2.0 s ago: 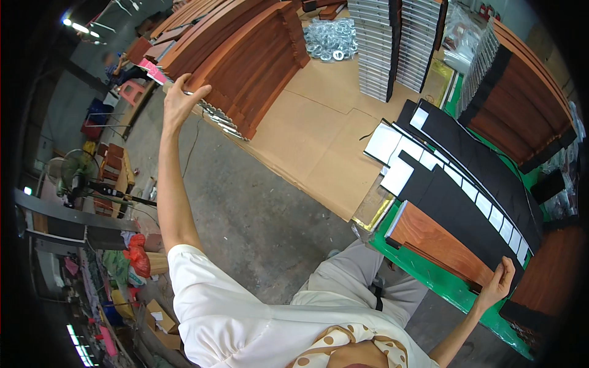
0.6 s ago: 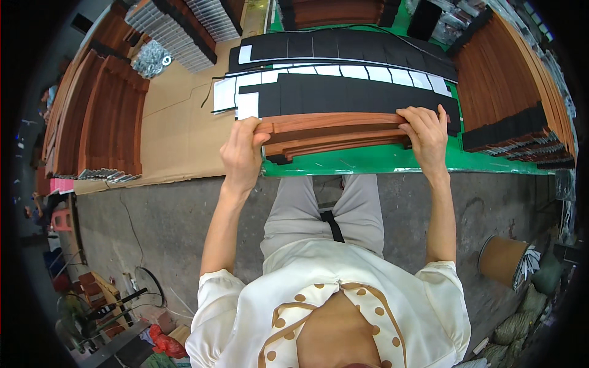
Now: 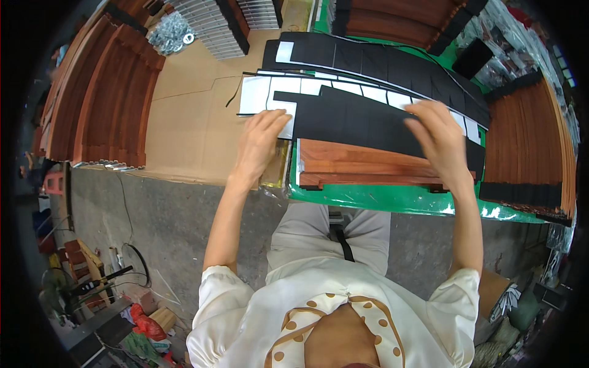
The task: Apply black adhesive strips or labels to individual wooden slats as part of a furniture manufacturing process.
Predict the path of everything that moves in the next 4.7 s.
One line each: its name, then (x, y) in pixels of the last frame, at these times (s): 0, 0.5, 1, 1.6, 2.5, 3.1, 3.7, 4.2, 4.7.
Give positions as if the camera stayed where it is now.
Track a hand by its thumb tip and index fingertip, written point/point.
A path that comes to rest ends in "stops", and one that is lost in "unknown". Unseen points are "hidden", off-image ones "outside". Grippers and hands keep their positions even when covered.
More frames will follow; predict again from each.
curved wooden slat: (387, 179) (387, 179) (387, 179) (387, 179) (395, 171) (393, 173) (398, 175) (402, 176) (403, 174)
black adhesive pad: (286, 97) (290, 100) (297, 84) (353, 161) (476, 182) (462, 173) (463, 173) (465, 173) (468, 174)
left hand: (278, 130)/(287, 116) (294, 130)/(297, 114) (292, 129)/(298, 116) (343, 170)/(339, 155) (446, 193)/(452, 174) (450, 176)/(452, 167) (453, 177)/(456, 168) (454, 177)/(456, 169) (451, 176)/(462, 173)
right hand: (407, 125)/(407, 110) (296, 105)/(298, 98) (307, 84)/(308, 86) (376, 166)/(377, 158) (472, 189)/(477, 178) (462, 179)/(463, 169) (461, 179)/(462, 168) (468, 177)/(468, 167) (467, 175)/(468, 166)

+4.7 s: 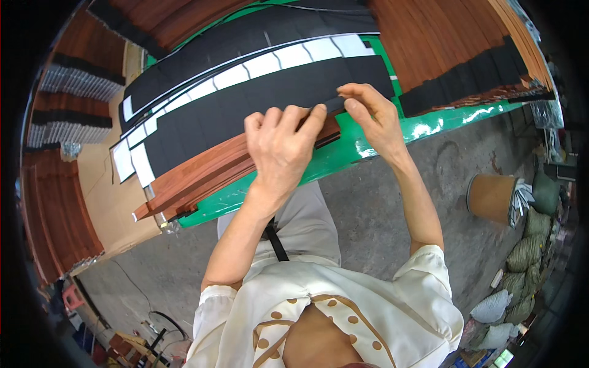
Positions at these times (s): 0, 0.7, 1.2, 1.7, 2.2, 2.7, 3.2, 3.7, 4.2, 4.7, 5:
curved wooden slat: (244, 158) (222, 171) (222, 171) (222, 171) (222, 171) (222, 171) (222, 171) (211, 167) (200, 174) (193, 180) (186, 183)
black adhesive pad: hidden hidden hidden (147, 81) (133, 78) (125, 155) (172, 192) stops
left hand: (311, 122)/(320, 110) (312, 159)/(308, 130) (140, 126)/(134, 112) (162, 114)/(147, 101) (132, 109)/(130, 103) (115, 178)/(115, 171) (158, 224)/(137, 206) (161, 206)/(150, 195) (163, 208)/(151, 199) stops
right hand: (342, 105)/(341, 93) (363, 82)/(365, 62) (151, 94)/(150, 90) (148, 88)/(148, 85) (131, 78)/(135, 76) (125, 173)/(112, 169) (172, 208)/(153, 201) (167, 200)/(153, 191) (170, 200)/(157, 192) (168, 203)/(157, 193) (173, 203)/(153, 199)

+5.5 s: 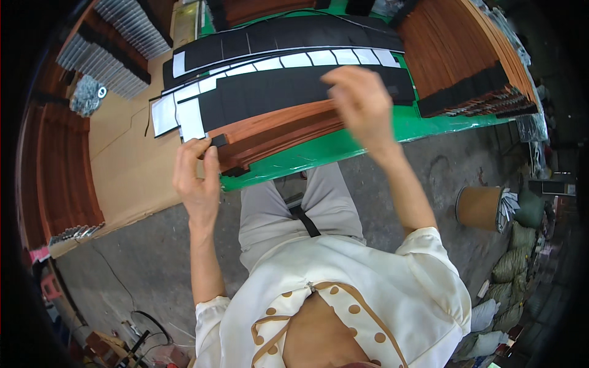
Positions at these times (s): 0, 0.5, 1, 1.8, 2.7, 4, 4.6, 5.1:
curved wooden slat: (299, 112) (305, 111) (295, 127) stops
curved wooden slat: (32, 166) (32, 166) (32, 166) (35, 171) (301, 110) (302, 115) stops
black adhesive pad: hidden hidden hidden hidden hidden (191, 46) (190, 21) (190, 27)
left hand: (212, 151)/(208, 140) (218, 159)/(213, 149) (184, 173)/(168, 155) (44, 246)/(39, 248) (224, 147)/(215, 129) (206, 74)/(193, 62) (169, 60)/(169, 53) (198, 36)/(188, 30)
right hand: (335, 92)/(332, 81) (400, 96)/(398, 90) (404, 106)/(405, 94) (383, 98)/(376, 89) (341, 104)/(338, 94) (195, 50)/(196, 48) (196, 18)/(199, 20) (193, 24)/(195, 26)

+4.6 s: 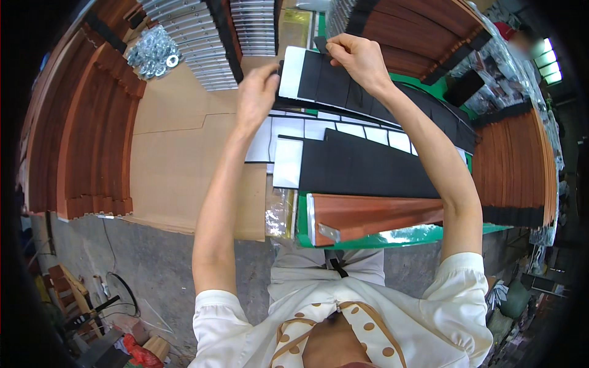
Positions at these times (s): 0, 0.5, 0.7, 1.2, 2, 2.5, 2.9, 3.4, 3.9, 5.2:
black adhesive pad: (321, 44) (320, 51) (323, 54) (375, 69) (407, 265) (375, 260) (356, 230) (352, 230) (351, 229) (355, 234)
left hand: (280, 75)/(279, 65) (319, 65)/(310, 50) (312, 64)/(307, 55) (272, 62)/(269, 38) (376, 258)/(382, 250) (331, 253)/(330, 235) (338, 228)/(332, 213) (337, 228)/(332, 214) (335, 226)/(334, 213) (295, 164)/(297, 147)
right hand: (331, 47)/(329, 48) (329, 54)/(325, 55) (333, 57)/(335, 58) (381, 71)/(377, 69) (406, 263)/(418, 255) (375, 253)/(378, 244) (362, 227)/(362, 216) (359, 228)/(360, 217) (358, 227)/(357, 218) (323, 148)/(303, 140)

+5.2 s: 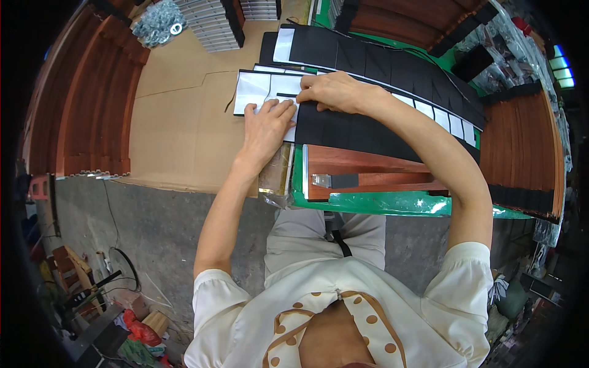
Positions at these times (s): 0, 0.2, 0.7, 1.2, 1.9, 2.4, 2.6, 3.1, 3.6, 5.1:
curved wooden slat: (396, 178) (396, 178) (396, 178) (396, 178) (396, 178) (396, 178) (396, 178) (396, 178) (390, 163) (392, 169)
black adhesive pad: (310, 98) (310, 98) (308, 98) (309, 96) (308, 91) (358, 85) (383, 163) (424, 231) (475, 172) (458, 165)
left hand: (291, 123)/(293, 106) (291, 123)/(292, 107) (290, 122)/(293, 107) (288, 120)/(293, 103) (286, 122)/(297, 109) (262, 104)/(262, 81) (361, 181)/(364, 160) (423, 244)/(434, 235) (459, 183)/(465, 168) (460, 176)/(463, 166)
right hand: (319, 106)/(299, 98) (320, 107)/(298, 99) (315, 105)/(308, 98) (315, 102)/(303, 90) (314, 92)/(315, 91) (369, 86)/(363, 87) (408, 182)/(413, 174) (431, 243)/(442, 233) (480, 183)/(486, 174) (471, 176)/(473, 165)

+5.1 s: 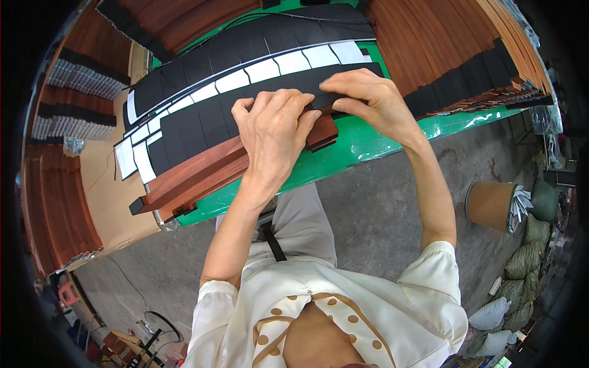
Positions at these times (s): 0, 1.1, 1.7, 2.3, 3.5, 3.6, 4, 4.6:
curved wooden slat: (35, 212) (35, 212) (35, 212) (35, 212) (43, 223) (41, 226) (43, 235) (143, 227)
black adhesive pad: (323, 99) (336, 103) (351, 110) hidden hidden hidden hidden hidden
left hand: (314, 114)/(307, 100) (315, 122)/(322, 102) (149, 219)/(151, 207) (147, 207)/(136, 193) (66, 246)/(59, 253) (64, 245)/(57, 256) (58, 277)/(63, 262) (128, 208)/(147, 188)
right hand: (337, 103)/(329, 87) (343, 86)/(333, 80) (360, 99)/(353, 92) (360, 88)/(357, 71) (187, 139)/(179, 141) (190, 145)/(182, 146) (192, 168)/(177, 170) (236, 150)/(212, 137)

